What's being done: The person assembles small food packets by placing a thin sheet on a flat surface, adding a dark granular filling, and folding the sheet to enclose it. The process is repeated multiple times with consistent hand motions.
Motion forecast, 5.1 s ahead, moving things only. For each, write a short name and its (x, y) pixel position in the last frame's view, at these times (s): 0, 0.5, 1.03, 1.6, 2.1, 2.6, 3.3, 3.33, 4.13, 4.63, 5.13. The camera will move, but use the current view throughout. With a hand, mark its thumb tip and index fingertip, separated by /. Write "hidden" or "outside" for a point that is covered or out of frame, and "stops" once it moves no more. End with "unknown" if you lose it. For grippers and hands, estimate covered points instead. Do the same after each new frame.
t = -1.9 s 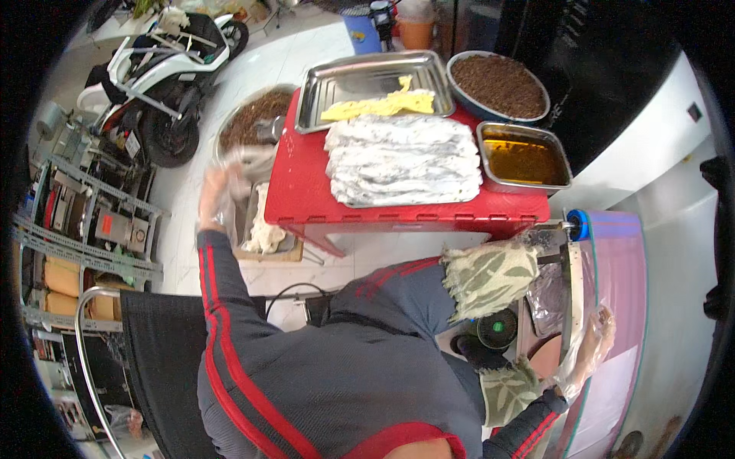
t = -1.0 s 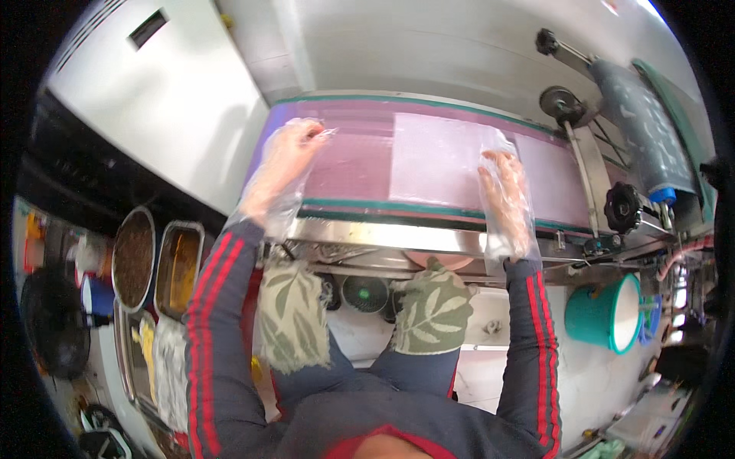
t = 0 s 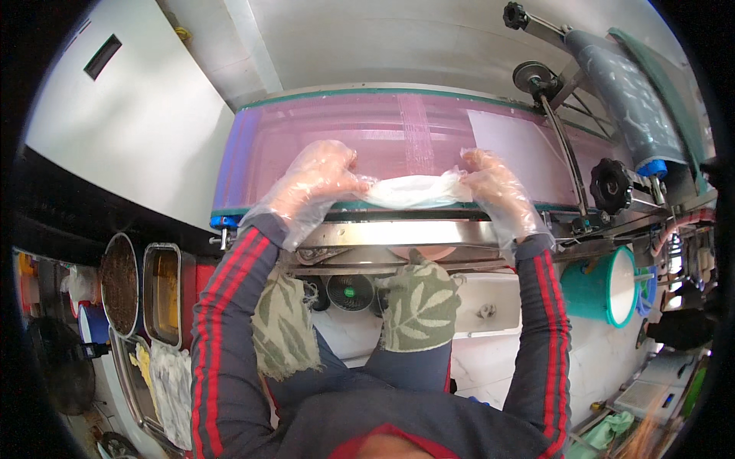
thin white rice sheet: (416, 190) (361, 180) (342, 175) (315, 179) (315, 193) (122, 440) hidden hidden hidden hidden hidden
thin white rice sheet: (519, 151) (519, 151) (519, 151) (519, 151) (519, 151) (519, 151) (519, 151) (519, 151) (424, 159) (422, 169) (377, 181)
left hand: (364, 181)/(349, 170) (293, 176)/(296, 180) (165, 255)/(166, 262) (388, 196)/(388, 182) (305, 214)/(302, 199) (125, 453)/(117, 431) (141, 456)/(137, 449) (127, 437)/(124, 430) (402, 119)/(399, 119) (385, 156)/(378, 151) (316, 173)/(317, 179)
right hand: (466, 175)/(467, 159) (420, 185)/(426, 175) (425, 182)/(426, 168) (400, 189)/(397, 177) (406, 208)/(406, 178) (375, 189)/(372, 169) (403, 203)/(400, 179) (408, 203)/(404, 180) (470, 126)/(475, 114) (475, 164)/(477, 159) (440, 179)/(448, 165)

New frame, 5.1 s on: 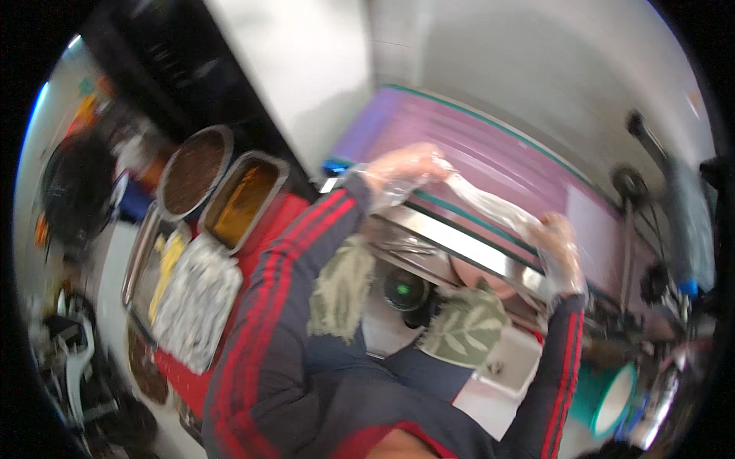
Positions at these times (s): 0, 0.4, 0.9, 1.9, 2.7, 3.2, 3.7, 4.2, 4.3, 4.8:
thin white rice sheet: (488, 204) (464, 182) (456, 177) (444, 172) (101, 344) hidden hidden hidden hidden hidden
thin white rice sheet: (591, 235) (591, 235) (591, 235) (591, 235) (591, 235) (591, 235) (591, 235) (591, 235) (591, 235) (517, 192)
left hand: (445, 172)/(439, 178) (326, 155)/(320, 155) (253, 190)/(245, 191) (413, 175)/(403, 165) (90, 342)/(94, 330) (168, 395)/(171, 401) (225, 158)/(222, 151) (438, 155)/(434, 148) (461, 140)/(456, 135) (497, 173)/(489, 163)
right hand: (532, 228)/(539, 221) (522, 211)/(526, 200) (531, 224)/(536, 211) (467, 190)/(471, 178) (433, 202)/(431, 183) (441, 217)/(439, 200) (451, 246)/(453, 230) (522, 215)/(528, 201) (542, 196)/(551, 184) (544, 197)/(549, 197)

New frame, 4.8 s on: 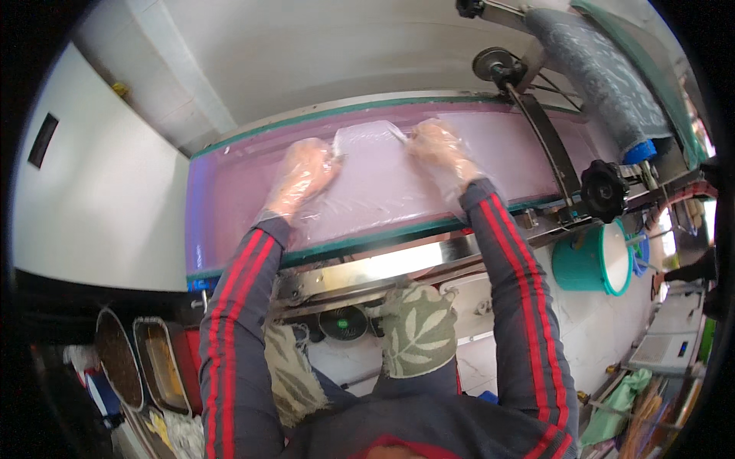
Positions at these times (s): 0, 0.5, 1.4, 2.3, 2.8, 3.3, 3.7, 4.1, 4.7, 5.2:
thin white rice sheet: (370, 178) (371, 211) (304, 232) (276, 276) outside hidden hidden hidden hidden hidden
thin white rice sheet: (505, 155) (505, 155) (505, 155) (505, 155) (505, 155) (505, 155) (505, 155) (505, 155) (408, 177) (385, 218)
left hand: (345, 161)/(332, 155) (331, 225)/(319, 214) (149, 329)/(151, 330) (281, 253)/(271, 244) outside outside (115, 408)/(110, 400) (304, 140)/(297, 135) (381, 163)/(373, 151) (349, 227)/(336, 214)
right hand: (412, 144)/(419, 139) (417, 190)/(418, 175) (403, 201)/(401, 183) (386, 221)/(381, 199) (346, 216)/(339, 193) (345, 224)/(336, 200) (410, 192)/(409, 168) (445, 130)/(452, 108) (441, 135)/(439, 137) (436, 205)/(436, 190)

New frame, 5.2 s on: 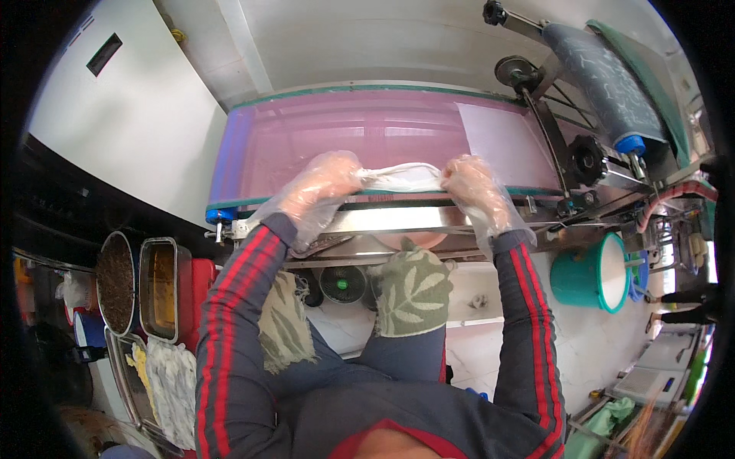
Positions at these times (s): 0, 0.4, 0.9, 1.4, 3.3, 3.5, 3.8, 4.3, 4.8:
thin white rice sheet: (400, 177) (325, 176) (315, 181) (295, 176) (151, 284) (127, 371) outside hidden hidden
left hand: (366, 185)/(355, 175) (255, 171)/(242, 176) (159, 247)/(159, 255) (381, 181)/(384, 169) (129, 299)/(118, 277) (120, 378)/(113, 363) outside outside (282, 129)/(277, 126)
right hand: (446, 181)/(448, 170) (396, 168)/(400, 162) (413, 172)/(416, 158) (391, 183)/(393, 175) unknown

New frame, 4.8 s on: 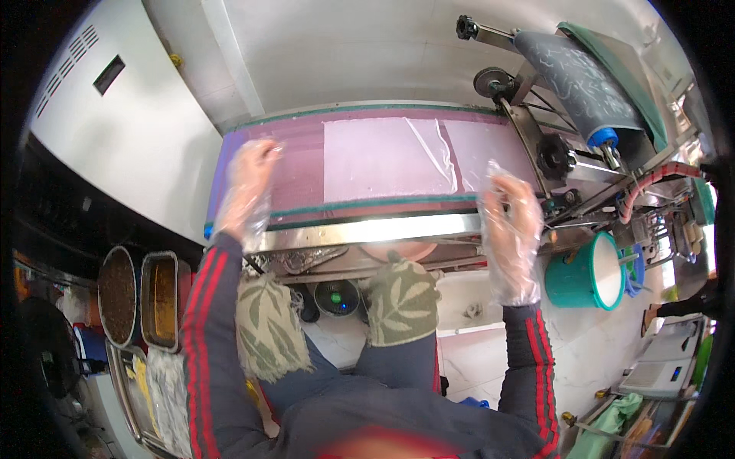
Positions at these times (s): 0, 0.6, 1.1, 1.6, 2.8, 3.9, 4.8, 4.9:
thin white rice sheet: (385, 158) (379, 166) (337, 184) (332, 190) (324, 197) hidden hidden hidden
left hand: (273, 150)/(268, 148) (350, 150)/(338, 145) (305, 178)/(297, 179) (271, 201)/(263, 195) (321, 209)/(323, 196) outside (124, 266)/(119, 258) (123, 267)/(119, 259)
right hand: (489, 198)/(496, 182) (417, 143)/(424, 143) (399, 155)/(405, 138) (399, 187)/(401, 178) (380, 201)/(378, 180) (323, 229)/(312, 211) (354, 271)/(352, 256) (354, 271)/(351, 255)

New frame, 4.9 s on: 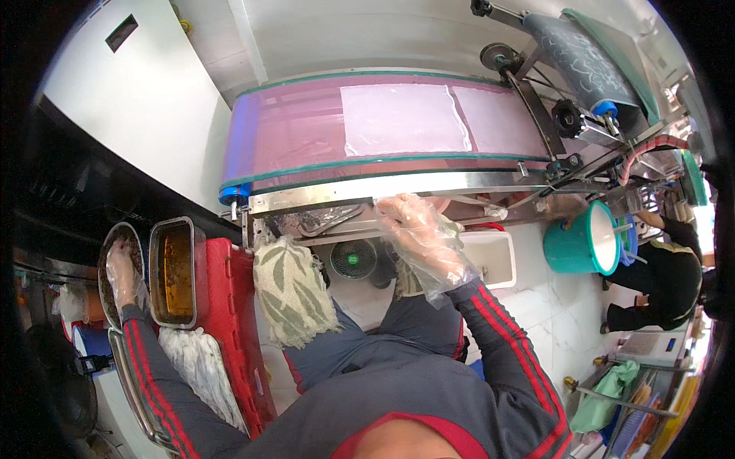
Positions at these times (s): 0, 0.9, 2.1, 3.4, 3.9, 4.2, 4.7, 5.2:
thin white rice sheet: (403, 119) (403, 119) (349, 119) (313, 159) (287, 165) (311, 159) (181, 366) hidden
left hand: (124, 247)/(118, 239) (418, 129)/(413, 122) (316, 106)/(310, 117) (175, 240)/(173, 246) (355, 168)/(351, 154) (273, 181)/(269, 176) (176, 415)/(173, 408) (186, 286)/(180, 276)
right hand: (388, 221)/(385, 206) (422, 201)/(421, 189) (396, 108)/(396, 109) (398, 158)/(391, 146) (369, 156)/(359, 139) (357, 151)/(347, 142) (194, 315)/(181, 317) (288, 165)/(275, 147)

